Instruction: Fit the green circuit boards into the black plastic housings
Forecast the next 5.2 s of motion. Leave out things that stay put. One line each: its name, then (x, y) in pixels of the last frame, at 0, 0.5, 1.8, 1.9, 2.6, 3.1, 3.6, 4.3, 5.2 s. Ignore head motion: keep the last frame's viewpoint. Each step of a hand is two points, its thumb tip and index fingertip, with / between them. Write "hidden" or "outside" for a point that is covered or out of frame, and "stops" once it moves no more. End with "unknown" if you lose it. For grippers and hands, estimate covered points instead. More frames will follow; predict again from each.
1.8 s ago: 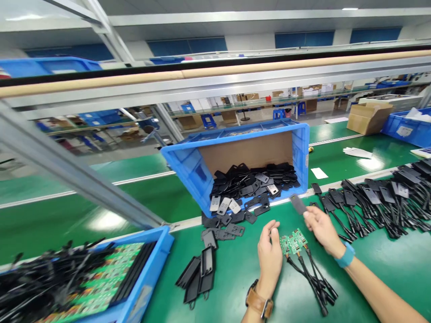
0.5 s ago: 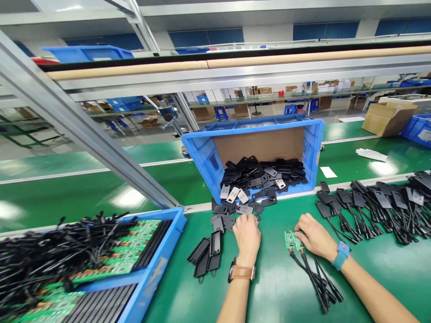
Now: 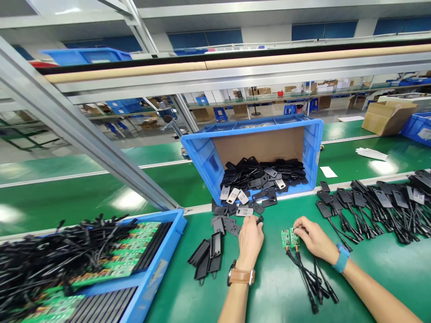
green circuit board with cable: (297, 233) (302, 228) (296, 231) (297, 230) (297, 228) (296, 227) (296, 227) (297, 227) (289, 229)
left hand: (259, 223)/(259, 221) (257, 220)/(253, 214) (297, 228)/(303, 221) (298, 229)/(300, 220) (301, 231)/(295, 218) (300, 231)/(296, 218) (300, 230)/(296, 217) (301, 232)/(298, 218) (293, 225)/(292, 217)
right hand: (297, 229)/(297, 232) (298, 228)/(297, 229) (297, 224)/(296, 226) (298, 222)/(298, 228) (298, 224)/(297, 228) (298, 223)/(299, 231) (298, 223)/(296, 228) (299, 223)/(300, 230) (309, 191)/(309, 190)

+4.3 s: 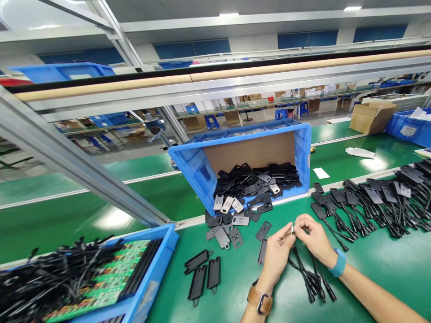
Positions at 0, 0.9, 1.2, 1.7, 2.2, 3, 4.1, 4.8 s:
green circuit board with cable: (293, 231) (286, 233) (281, 232) (287, 235) (293, 222) (292, 224) (287, 234) (284, 233)
black housing base with loop: (263, 251) (263, 251) (263, 250) (265, 247) (266, 245) (282, 231) stops
left hand: (297, 236)/(293, 222) (288, 230)/(288, 222) (279, 226)/(280, 220) (290, 231)/(297, 233) (271, 245)/(260, 244) (280, 223)/(284, 224) (285, 230)/(287, 222) (292, 232)/(288, 221)
right hand: (295, 227)/(296, 234) (303, 194)/(304, 193) (286, 244)/(286, 233) (293, 244)/(290, 244) (298, 233)/(300, 234) (295, 239)/(297, 237) (293, 244)/(289, 244) (290, 247)/(284, 241)

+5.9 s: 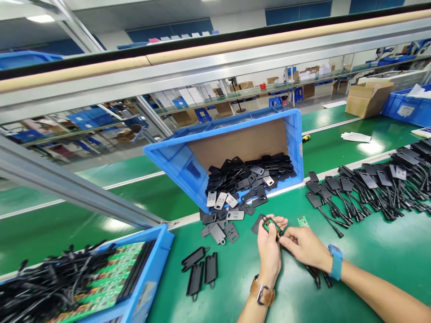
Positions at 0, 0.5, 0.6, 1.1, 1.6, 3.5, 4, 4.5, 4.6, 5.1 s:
green circuit board with cable: (272, 227) (271, 229) (271, 229) (273, 230) (272, 230) (280, 219) (278, 217) (276, 220) (275, 222) hidden
black housing base with loop: (271, 229) (270, 230) (270, 230) (272, 231) (271, 230) (280, 220) (281, 222) (278, 225) (277, 226) (281, 225)
flat black housing cover: (258, 224) (258, 224) (258, 224) (258, 224) (258, 224) (270, 222) (283, 224) (282, 225) (282, 228) (283, 223)
left hand: (274, 222)/(273, 218) (271, 224)/(270, 221) (270, 224)/(270, 220) (271, 224)/(271, 221) (272, 225)/(271, 222) (272, 220)/(275, 226) (281, 221)/(284, 224) (271, 220)/(280, 216) (270, 220)/(278, 215) (278, 223)/(283, 217)
right hand: (281, 239)/(288, 248) (281, 239)/(284, 247) (282, 238)/(284, 246) (281, 241)/(288, 251) (281, 238)/(286, 247) (288, 224)/(286, 221) (287, 223)/(286, 225) (286, 226)/(286, 230) (285, 228)/(287, 233) (288, 223)/(290, 229)

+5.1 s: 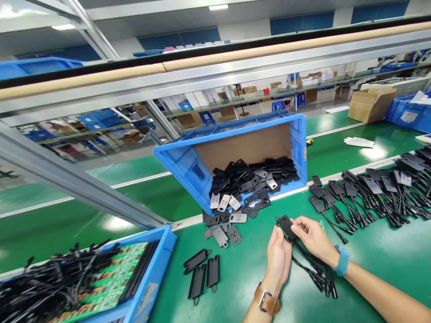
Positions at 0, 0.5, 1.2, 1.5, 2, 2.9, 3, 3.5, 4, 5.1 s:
black housing base with loop: (285, 229) (284, 230) (285, 230) (284, 230) (282, 231) (283, 232) (284, 230) (291, 225) (340, 186) hidden
flat black housing cover: (287, 227) (285, 229) (287, 229) (286, 230) (283, 230) (283, 232) (284, 229) (291, 224) (339, 184) hidden
left hand: (282, 226)/(287, 220) (281, 226)/(286, 220) (282, 226)/(287, 220) (282, 227)/(286, 220) (284, 228)/(289, 222) (281, 225)/(282, 221) (283, 225)/(285, 219) (276, 222)/(286, 219) (267, 221)/(272, 220) (227, 234)/(215, 235)
right hand: (292, 226)/(293, 233) (291, 228)/(292, 235) (291, 226)/(292, 234) (291, 229)/(290, 235) (291, 233)/(284, 230) (288, 234)/(291, 241) (289, 231)/(291, 241) (295, 221)/(299, 238) (336, 192)/(344, 186) (289, 253)/(298, 249)

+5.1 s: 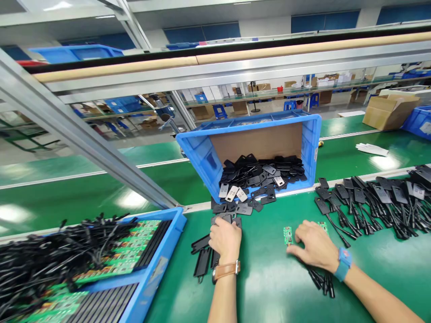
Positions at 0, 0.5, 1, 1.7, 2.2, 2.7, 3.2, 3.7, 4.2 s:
green circuit board with cable: (288, 235) (295, 212) (289, 215) (290, 221) (295, 222) (297, 224) (284, 226) (278, 226) (282, 217)
black housing base with loop: (226, 226) (238, 228) (284, 236) (285, 246) (285, 240) (286, 241) (283, 247) (279, 248) (283, 241)
flat black housing cover: (237, 224) (257, 209) (237, 230) stops
left hand: (232, 222)/(222, 222) (256, 210)/(254, 208) (282, 216)/(281, 221) (290, 221)/(291, 217) (297, 227)/(294, 219) (298, 229)/(295, 221) (292, 220)/(288, 216) (284, 218)/(283, 214) (280, 216)/(281, 215)
right hand: (290, 249)/(299, 246) (294, 227)/(301, 233) (290, 232)/(296, 237) (293, 227)/(292, 225) (297, 222)/(292, 222) (298, 221)/(298, 227) (312, 196)/(311, 199) (296, 204)/(298, 200) (291, 233)/(286, 230)

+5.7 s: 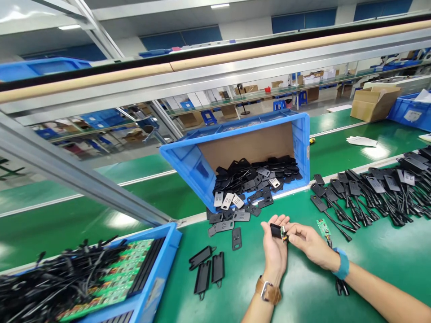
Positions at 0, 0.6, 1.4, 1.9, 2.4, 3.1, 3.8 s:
left hand: (263, 222)/(277, 216) (276, 219)/(286, 219) (282, 221)/(287, 220) (289, 224)/(290, 219) (291, 226)/(288, 220) (286, 222)/(283, 218) (279, 224)/(277, 221)
right hand: (290, 237)/(291, 243) (297, 235)/(291, 237) (297, 239)/(289, 240) (298, 241)/(285, 236) (296, 242)/(284, 235) (291, 241)/(290, 242) (288, 239)/(293, 249)

